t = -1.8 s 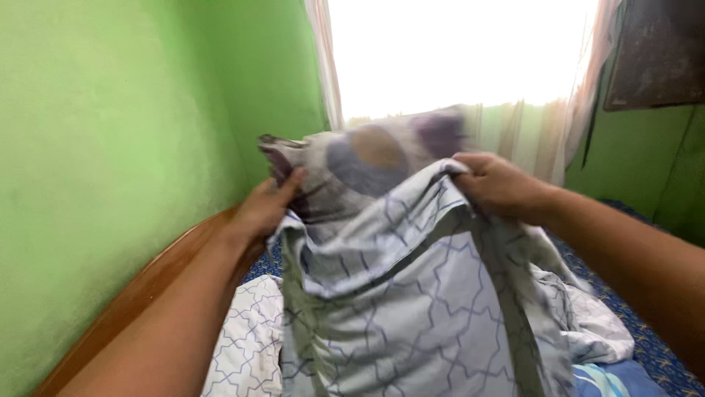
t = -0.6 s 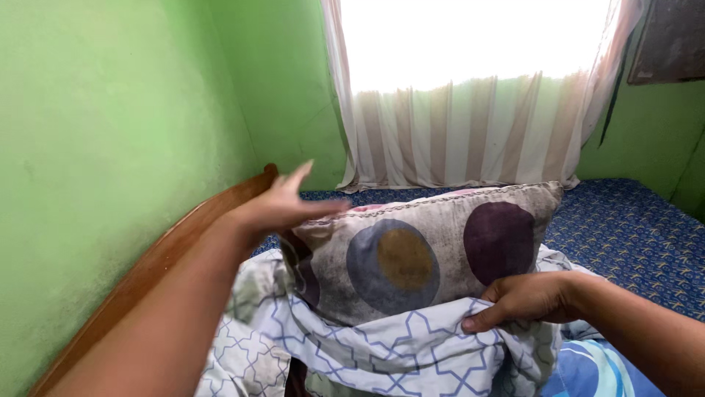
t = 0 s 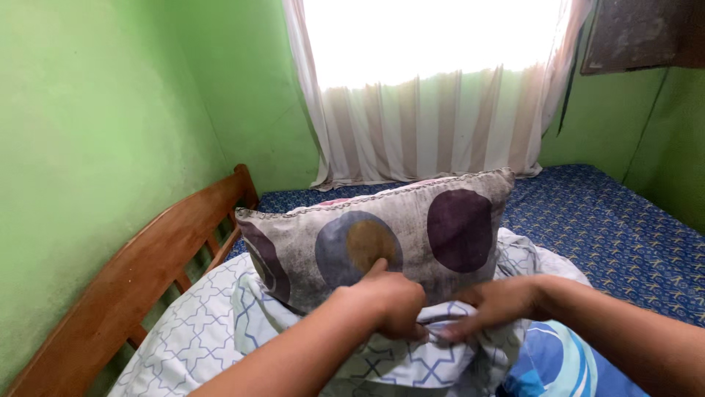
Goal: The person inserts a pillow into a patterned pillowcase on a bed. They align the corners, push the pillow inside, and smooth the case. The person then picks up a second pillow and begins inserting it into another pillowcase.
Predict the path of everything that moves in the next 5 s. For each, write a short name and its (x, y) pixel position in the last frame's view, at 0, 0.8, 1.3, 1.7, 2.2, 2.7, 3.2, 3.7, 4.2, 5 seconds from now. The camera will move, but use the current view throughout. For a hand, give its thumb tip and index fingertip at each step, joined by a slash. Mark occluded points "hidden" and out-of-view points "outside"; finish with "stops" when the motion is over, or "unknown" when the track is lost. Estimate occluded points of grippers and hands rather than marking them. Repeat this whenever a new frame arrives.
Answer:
grey pillow with large circles: (380, 245) (364, 254) (378, 234) (349, 193) (237, 162) (279, 200) (257, 256) (303, 258) (287, 284) (286, 282)
white pillowcase with blue lattice pattern: (397, 358) (428, 352) (415, 327) (388, 301) (403, 244) (426, 266) (450, 301) (468, 310) (487, 319) (470, 324)
left hand: (424, 344)/(405, 322) (451, 333)/(400, 332) (382, 255)/(359, 218) (348, 201)/(333, 189) (362, 118)/(345, 154) (394, 195)/(344, 159) (404, 244)/(372, 267) (417, 237)/(421, 216) (432, 264)/(440, 276) (442, 243)/(440, 248)
right hand: (450, 338)/(445, 330) (495, 255)/(488, 277) (456, 249)/(469, 235) (438, 186)/(455, 194) (438, 16)/(450, 32) (437, 115)/(452, 119) (451, 192)/(468, 207) (469, 213)/(461, 231) (473, 222)/(483, 260) (501, 237)/(484, 262)

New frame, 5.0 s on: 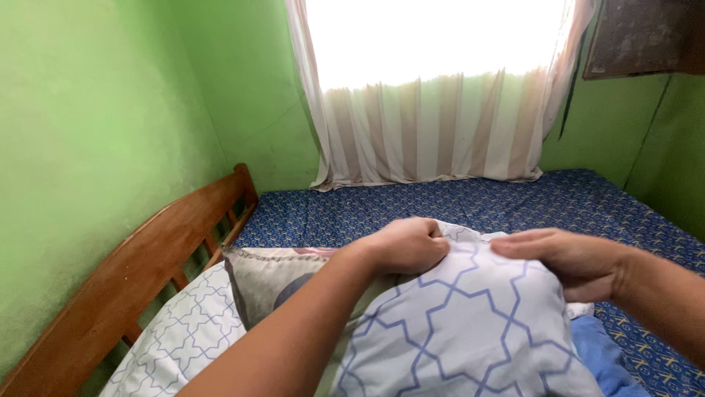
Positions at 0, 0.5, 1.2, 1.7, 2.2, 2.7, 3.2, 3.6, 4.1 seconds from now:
grey pillow with large circles: (281, 278) (270, 271) (323, 242) (320, 228) (347, 220) (351, 219) hidden hidden hidden
white pillowcase with blue lattice pattern: (463, 325) (447, 319) (425, 307) (435, 302) (419, 311) (416, 301) (426, 321) (426, 339) (417, 329)
left hand: (437, 244)/(435, 249) (419, 240)/(410, 235) (331, 301)/(311, 286) (332, 248)/(327, 260) (350, 265)/(342, 246) (308, 242)/(320, 226) (328, 254)/(331, 271) (355, 295)/(348, 299) (315, 277)/(317, 274)
right hand: (496, 239)/(478, 264) (483, 239)/(476, 261) (490, 226)/(480, 238) (470, 202)/(474, 200) (368, 236)/(367, 234) (367, 227)/(370, 242) (416, 262)/(417, 268) (421, 276)/(422, 284) (462, 281)/(460, 284)

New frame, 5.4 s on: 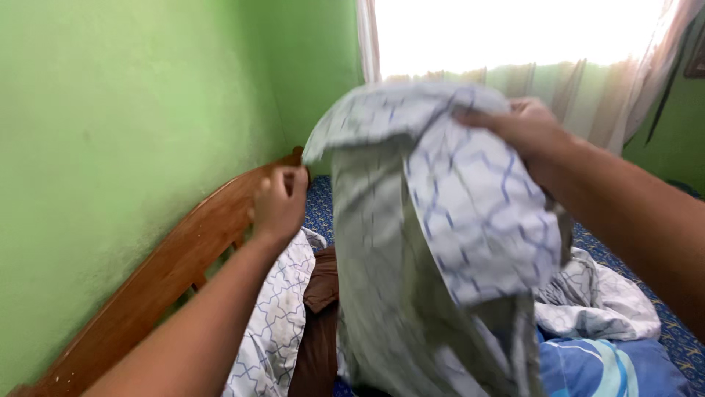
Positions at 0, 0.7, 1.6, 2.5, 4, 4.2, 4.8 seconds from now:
white pillowcase with blue lattice pattern: (441, 237) (449, 197) (411, 283) (396, 345) (404, 359) stops
left hand: (305, 171)/(295, 176) (351, 308)/(371, 314) (282, 257)/(253, 270) (307, 323)/(294, 299) (319, 308)/(296, 290) (296, 318)/(256, 320) (301, 339)/(288, 346)
right hand: (459, 124)/(469, 130) outside/(530, 0) (547, 264)/(530, 277) (488, 334)/(495, 314) outside (529, 357)/(546, 357) (526, 377)/(551, 365)

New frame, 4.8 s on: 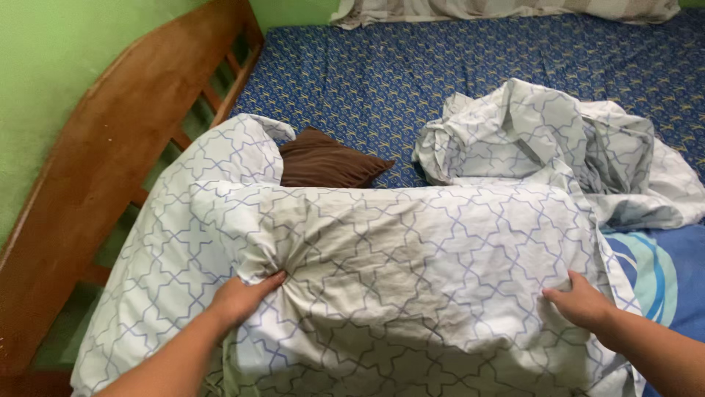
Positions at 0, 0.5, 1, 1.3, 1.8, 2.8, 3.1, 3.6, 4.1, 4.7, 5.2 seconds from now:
white pillowcase with blue lattice pattern: (408, 287) (405, 276) (469, 285) (451, 232) (157, 173) (53, 340) outside outside outside stops
left hand: (281, 280)/(266, 281) (290, 213)/(270, 222) (326, 129)/(296, 148) (277, 21)/(255, 38) outside (34, 346)/(53, 357) (59, 374)/(30, 374) (86, 379)/(75, 364) outside/(282, 374) outside (284, 368)/(263, 364)
right hand: (546, 290)/(572, 273) (531, 285)/(549, 281) (545, 286)/(547, 309) (552, 250)/(536, 272) (487, 198)/(485, 203) (368, 234)/(367, 240) (348, 256)/(349, 260) (357, 264)/(357, 269) (387, 240)/(385, 254) (433, 272)/(431, 284) (440, 268)/(437, 279)

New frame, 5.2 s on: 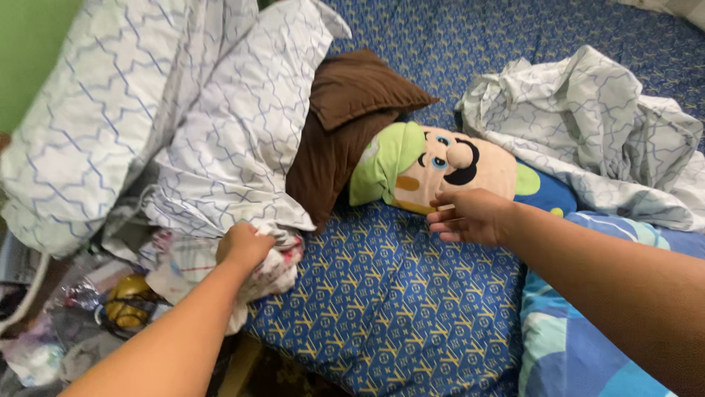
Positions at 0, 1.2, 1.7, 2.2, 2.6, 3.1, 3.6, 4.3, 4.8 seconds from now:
cream and red plaid pillowcase: (226, 270) (380, 181) (544, 125) (641, 156) (638, 113) (532, 170) (621, 262) (556, 205) (578, 200)
left hand: (272, 240)/(255, 233) outside outside outside outside (446, 8)/outside (583, 186)/(599, 116) (563, 89)/(526, 78) (575, 57)/(554, 76)
right hand: (439, 196)/(432, 208) (417, 125)/(397, 123) (628, 7)/(598, 25) outside/(684, 24) (624, 135)/(618, 141) (652, 118)/(637, 137) (599, 76)/(593, 87) (646, 78)/(609, 70) (628, 63)/(585, 75)

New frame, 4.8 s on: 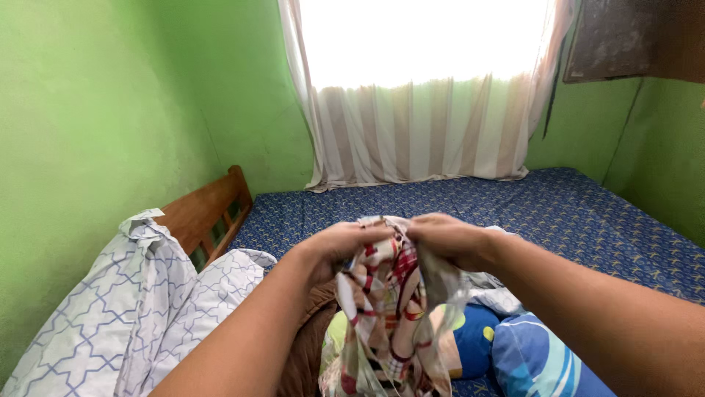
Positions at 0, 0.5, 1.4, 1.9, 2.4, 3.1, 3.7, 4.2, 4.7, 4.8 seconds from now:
cream and red plaid pillowcase: (394, 309) (413, 302) (385, 307) (398, 310) (392, 308) (373, 296) (396, 301) (415, 286) (398, 276) (375, 277)
left hand: (385, 237)/(386, 243) (378, 243)/(387, 247) (366, 220)/(378, 224) (372, 259)/(366, 275) (347, 234)/(366, 239) (373, 219)/(391, 228) (341, 251)/(323, 245) (365, 276)/(361, 269) (347, 203)/(345, 209) (336, 202)/(339, 206)
right hand: (404, 233)/(395, 240) (411, 238)/(408, 218) (398, 229)/(398, 222) (396, 213)/(382, 219) (404, 228)/(412, 224) (362, 257)/(354, 257) (392, 208)/(393, 225) (416, 184)/(408, 205) (414, 190)/(407, 201) (409, 202)/(408, 205)

